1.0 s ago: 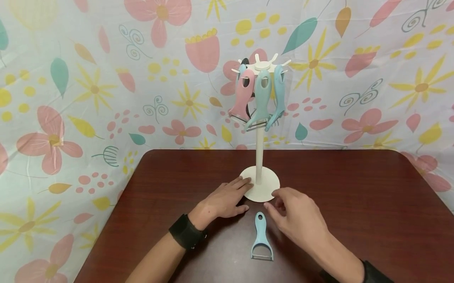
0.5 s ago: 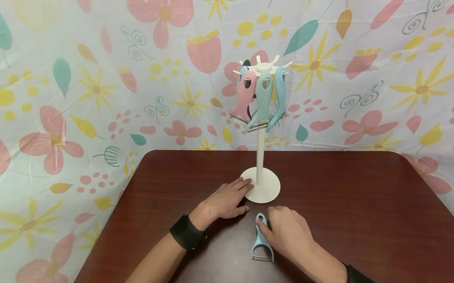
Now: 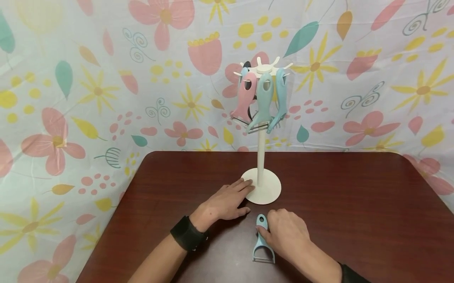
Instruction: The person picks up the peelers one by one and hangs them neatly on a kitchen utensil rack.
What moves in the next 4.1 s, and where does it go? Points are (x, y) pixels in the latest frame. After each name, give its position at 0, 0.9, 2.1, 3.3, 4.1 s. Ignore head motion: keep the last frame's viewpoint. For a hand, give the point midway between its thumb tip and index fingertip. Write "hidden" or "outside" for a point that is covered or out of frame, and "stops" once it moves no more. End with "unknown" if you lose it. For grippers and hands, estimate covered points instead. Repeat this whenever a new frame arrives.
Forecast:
light blue peeler: (262, 238) (259, 236) (257, 235) (271, 211) (283, 190)
right hand: (272, 230) (268, 232) (267, 232) (275, 204) (286, 181)

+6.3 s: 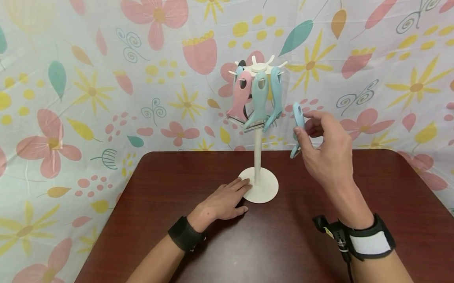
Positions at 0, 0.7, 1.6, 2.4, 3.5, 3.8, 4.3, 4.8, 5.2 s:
light blue peeler: (299, 126) (301, 108) (300, 82) (284, 81) (283, 89) stops
right hand: (307, 120) (310, 106) (308, 79) (293, 79) (291, 87) (296, 90) (304, 111) (300, 141) (297, 163)

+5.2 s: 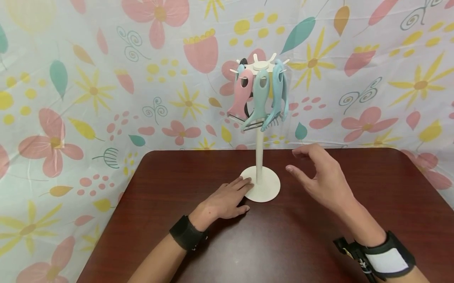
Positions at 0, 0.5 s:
right hand: (299, 162) (308, 165)

